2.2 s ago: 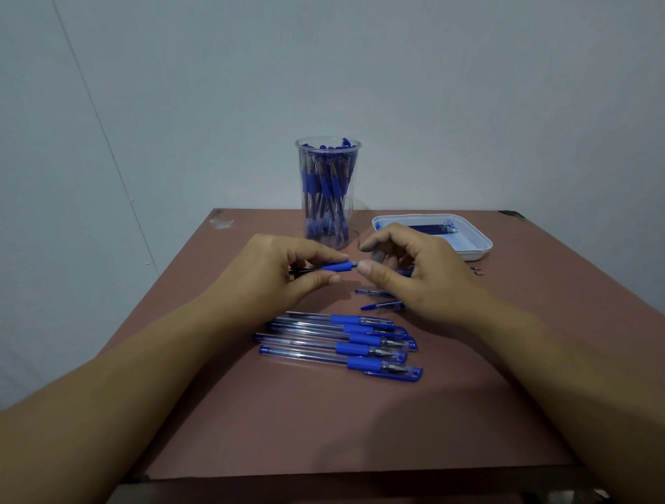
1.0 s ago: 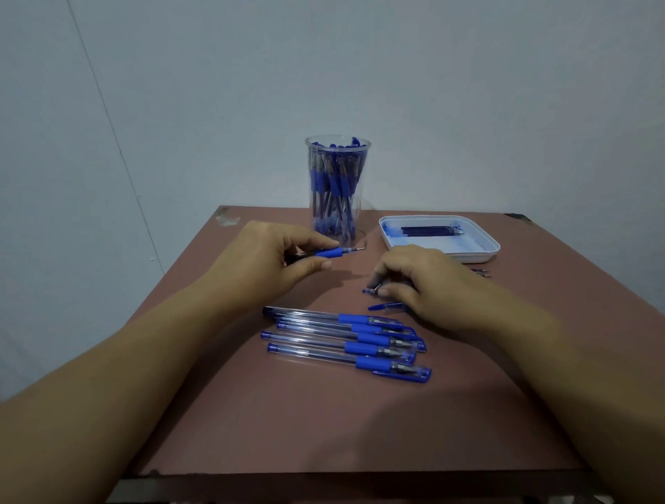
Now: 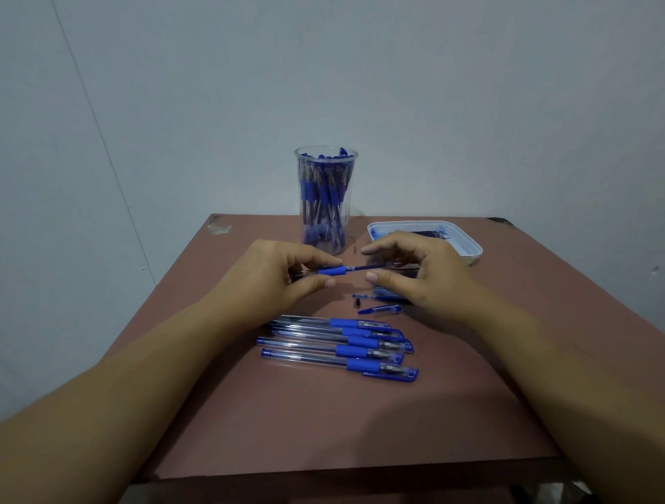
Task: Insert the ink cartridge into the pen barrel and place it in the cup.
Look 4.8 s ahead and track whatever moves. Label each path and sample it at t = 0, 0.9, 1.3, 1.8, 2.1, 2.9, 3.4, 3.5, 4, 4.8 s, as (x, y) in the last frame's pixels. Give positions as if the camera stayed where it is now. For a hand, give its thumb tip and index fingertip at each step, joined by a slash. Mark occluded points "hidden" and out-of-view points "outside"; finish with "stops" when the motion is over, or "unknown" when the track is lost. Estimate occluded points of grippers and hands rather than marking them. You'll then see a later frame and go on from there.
clear pen barrel with blue grip: (310, 273) (293, 268) (293, 268) (293, 267) (292, 265) (292, 264) (297, 265) (298, 267) (303, 269) (305, 276)
blue ink cartridge: (359, 268) (382, 264) (410, 275) hidden hidden hidden hidden hidden hidden hidden
blue ink cartridge: hidden hidden hidden hidden (409, 236) (409, 244) (397, 249) (402, 262) (388, 273) (374, 272)
left hand: (332, 280)/(343, 260) (317, 277)/(329, 256) (318, 276)/(329, 257) (316, 275)/(327, 257) (315, 274)/(327, 253) (316, 272)/(326, 255) (318, 273)/(327, 253) (320, 276)/(330, 255) (326, 278)/(338, 258) (329, 285)/(340, 266)
right hand: (365, 273)/(361, 254) (402, 265)/(401, 263) (418, 275)/(415, 273) (412, 238)/(401, 236) (405, 242)/(397, 236) (404, 244)/(405, 243) (391, 255)/(390, 251) (395, 268)/(393, 266) (379, 277)/(376, 270) (376, 281)/(369, 257)

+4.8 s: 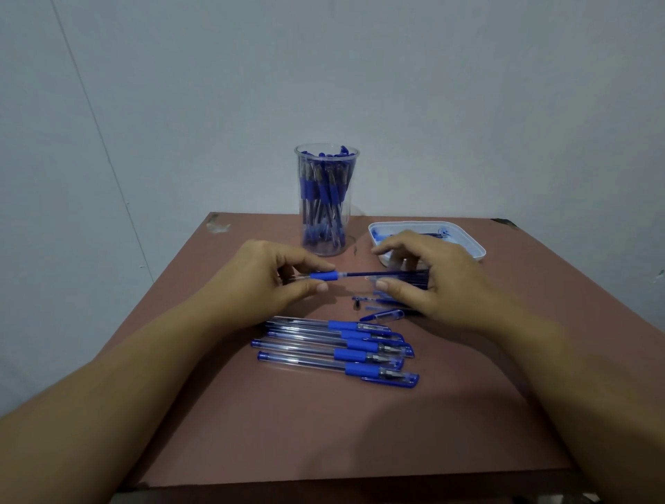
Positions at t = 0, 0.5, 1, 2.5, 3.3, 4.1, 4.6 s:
silver pen tip cone: (357, 304) (357, 304) (357, 304) (352, 269) (351, 270) (361, 274) (352, 271)
blue ink cartridge: (374, 273) (351, 272) (347, 274) hidden hidden hidden hidden
right hand: (376, 282)/(370, 258) (386, 275)/(382, 261) (372, 277)/(368, 270) (352, 273)/(348, 262) (352, 271)/(350, 268) (353, 278)/(350, 262) (382, 303)/(382, 292)

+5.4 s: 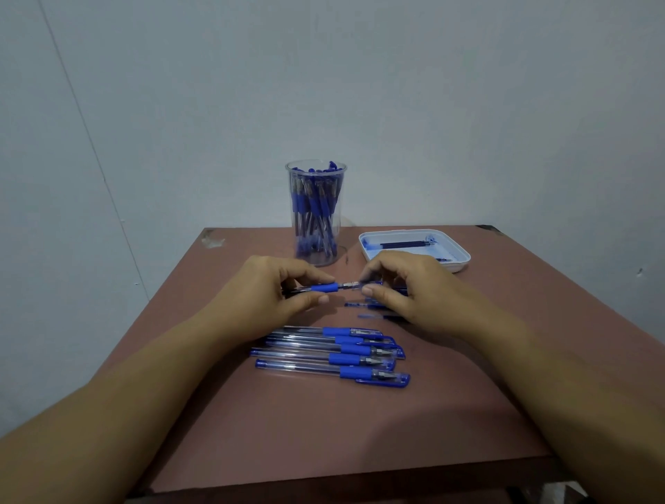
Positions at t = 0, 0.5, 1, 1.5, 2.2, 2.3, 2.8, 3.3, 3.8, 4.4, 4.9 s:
clear pen barrel with blue grip: (306, 289) (307, 292) (337, 256) (360, 134) (322, 204) hidden hidden hidden hidden hidden hidden
clear pen cap with blue clip: (368, 283) (354, 289) (382, 244) (407, 117) (332, 163) hidden hidden hidden hidden hidden hidden
clear pen barrel with blue grip: (319, 330) (319, 330) (319, 330) (319, 330) (319, 330) (319, 330) (319, 330) (332, 327) (331, 288) (320, 274) (329, 279)
clear pen cap with blue clip: (367, 334) (367, 334) (367, 334) (367, 334) (367, 334) (367, 334) (367, 334) (365, 326) (366, 279) (362, 268) (364, 274)
left hand: (326, 297)/(336, 281) (326, 299)/(335, 282) (333, 286)/(329, 245) (310, 220)/(297, 162) (308, 215)/(299, 169) (309, 216)/(298, 167) (372, 395)/(348, 294) (374, 379)/(346, 297) (364, 313)/(346, 263) (342, 280)/(348, 263) (336, 280)/(352, 275)
right hand: (363, 288)/(359, 283) (349, 291)/(346, 285) (366, 248)/(369, 240) (394, 115)/(418, 102) (329, 168)/(326, 170) (331, 173)/(327, 164) (359, 311)/(356, 302) (360, 324)/(353, 317) (368, 279)/(360, 274) (356, 270)/(350, 264) (362, 274)/(355, 269)

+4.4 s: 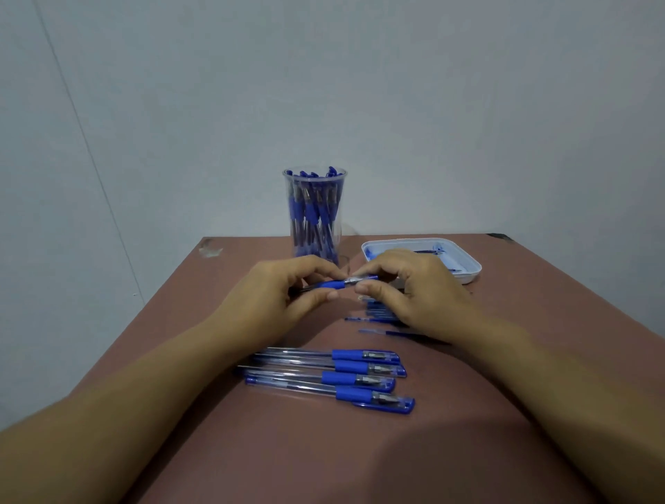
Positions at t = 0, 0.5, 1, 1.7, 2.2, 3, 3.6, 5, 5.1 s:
clear pen barrel with blue grip: (316, 286) (326, 292) (295, 307) (303, 307) (303, 305) (306, 293) (304, 297) (300, 296) (299, 294)
clear pen cap with blue clip: (363, 280) (364, 286) (360, 317) (360, 337) stops
silver pen tip cone: hidden hidden (339, 307) (345, 307) (344, 302) (347, 296) (348, 298) (350, 327) (350, 327)
left hand: (340, 293)/(347, 274) (334, 293)/(351, 287) (318, 315)/(333, 297) (327, 314)/(336, 299) (326, 307)/(335, 298) (325, 299)/(329, 287) (323, 301)/(329, 290) stops
right hand: (355, 281)/(349, 275) (362, 286)/(354, 280) (358, 326)/(345, 309) (344, 302)/(345, 306) (345, 305)/(348, 301) (342, 303)/(346, 293) (346, 301)/(345, 298) (350, 304)/(343, 296) (365, 297)/(360, 294)

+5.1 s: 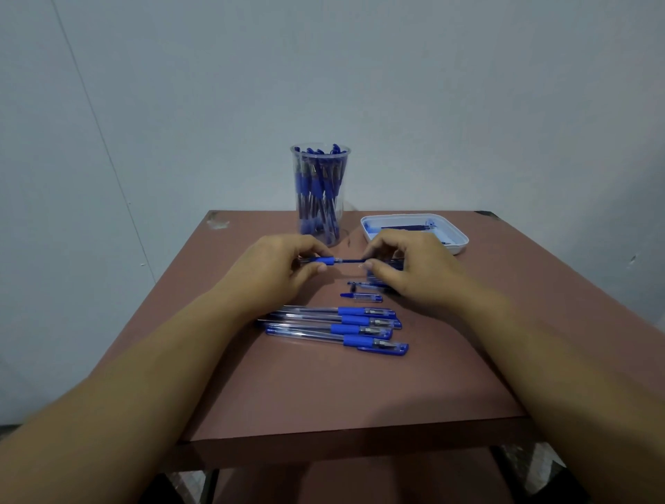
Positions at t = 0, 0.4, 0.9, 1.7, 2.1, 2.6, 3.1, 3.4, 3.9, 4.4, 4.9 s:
clear pen barrel with blue grip: (309, 260) (309, 260) (293, 255) (292, 259) (290, 259) (295, 258) (299, 259) stops
blue ink cartridge: (352, 261) (365, 261) (395, 258) hidden hidden hidden hidden hidden hidden hidden hidden
blue ink cartridge: (428, 246) (428, 246) (428, 246) (428, 246) (396, 217) (377, 243) (380, 258) (377, 262) (367, 260) (361, 262) (357, 261)
left hand: (325, 266)/(331, 255) (326, 268)/(334, 253) (311, 264)/(319, 252) (310, 266)/(317, 253) (309, 266)/(320, 255) (313, 265)/(321, 253) (318, 267)/(326, 255) (320, 272)/(329, 261) (322, 268)/(331, 256) stops
right hand: (367, 263)/(363, 260) (369, 265)/(363, 261) (389, 261)/(382, 259) (405, 235)/(399, 231) (396, 226)/(394, 227) (374, 263)/(372, 255) (370, 268)/(363, 264) (370, 268)/(363, 267) (360, 272)/(350, 250) (364, 271)/(354, 257) (366, 267)/(364, 256)

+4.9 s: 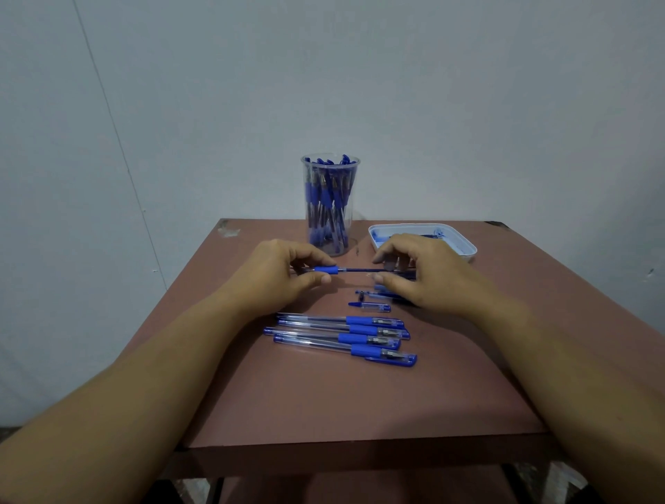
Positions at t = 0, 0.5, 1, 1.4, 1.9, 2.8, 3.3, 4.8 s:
clear pen cap with blue clip: (371, 306) (371, 306) (371, 306) (371, 306) (371, 306) (371, 306) (371, 306) (378, 268)
silver pen tip cone: (361, 297) (361, 297) (361, 297) (365, 284) (355, 264) (354, 267) (353, 269) (349, 269)
blue ink cartridge: (366, 270) (349, 271) (343, 265) (342, 265) hidden hidden hidden hidden
right hand: (375, 276)/(372, 265) (368, 274)/(363, 267) (360, 295)/(351, 286) (366, 282)/(358, 283) (357, 265)/(349, 258) (351, 274)/(348, 255) (353, 266)/(356, 272) (377, 274)/(378, 271)

